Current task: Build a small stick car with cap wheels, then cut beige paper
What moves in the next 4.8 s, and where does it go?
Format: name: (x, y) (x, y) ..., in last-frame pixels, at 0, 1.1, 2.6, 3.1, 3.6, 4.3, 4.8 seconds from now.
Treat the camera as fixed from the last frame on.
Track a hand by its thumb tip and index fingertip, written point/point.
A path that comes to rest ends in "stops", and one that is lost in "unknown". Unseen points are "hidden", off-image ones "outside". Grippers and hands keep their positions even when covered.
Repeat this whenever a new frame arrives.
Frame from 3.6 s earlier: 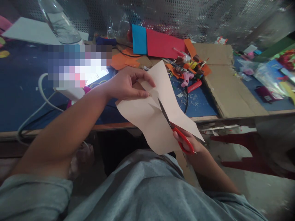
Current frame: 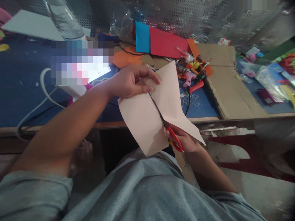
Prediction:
red and yellow handled scissors: (168, 128) (212, 30) hidden hidden hidden (174, 65) (174, 65)
beige paper sheet: (156, 112) hidden (161, 67) (159, 76) (159, 87) (157, 93) (160, 91)
beige paper offcut: hidden (182, 39) (159, 38) (171, 44) stops
right hand: (164, 131)/(164, 134) (206, 48)/(210, 32) (158, 75)/(156, 70) (162, 76)/(162, 68) (165, 69)/(156, 70) (162, 88)/(158, 76) (166, 85)/(158, 75)

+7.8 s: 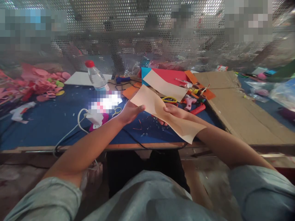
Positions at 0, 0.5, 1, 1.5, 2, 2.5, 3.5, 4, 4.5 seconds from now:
beige paper sheet: (163, 114) (166, 116) (169, 112) (165, 93) (168, 90) (167, 101) (154, 128) (150, 123) (146, 124)
left hand: (147, 106)/(149, 93) (146, 103)/(145, 91) (147, 102)/(145, 101) (135, 90)/(131, 92) (148, 114)/(150, 109) (145, 127)/(155, 120) (148, 100)/(151, 105) (147, 101)/(151, 108) (151, 106)/(154, 107)
right hand: (163, 108)/(154, 113) (164, 111)/(154, 117) (164, 105)/(155, 113) (160, 110)/(153, 105) (167, 94)/(163, 96) (179, 90)/(163, 91) (160, 97)/(150, 95) (148, 109)/(148, 97) (147, 114)/(148, 100)

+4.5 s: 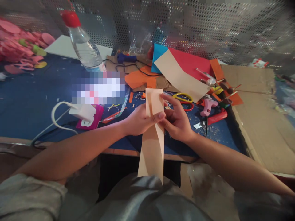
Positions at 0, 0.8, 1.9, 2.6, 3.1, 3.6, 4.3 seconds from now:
beige paper sheet: (153, 134) (157, 128) (145, 136) (142, 144) (137, 146) (134, 146) (131, 149)
left hand: (166, 112)/(167, 109) (163, 101)/(159, 98) (166, 109)/(162, 101) (163, 126)/(166, 111) (159, 124)/(164, 109) (162, 120)/(161, 112) (163, 118)/(160, 116)
right hand: (157, 120)/(159, 96) (156, 120)/(163, 90) (157, 115)/(162, 94) (164, 104)/(159, 96) (162, 108)/(157, 96) (160, 110)/(155, 95) (158, 112)/(152, 97)

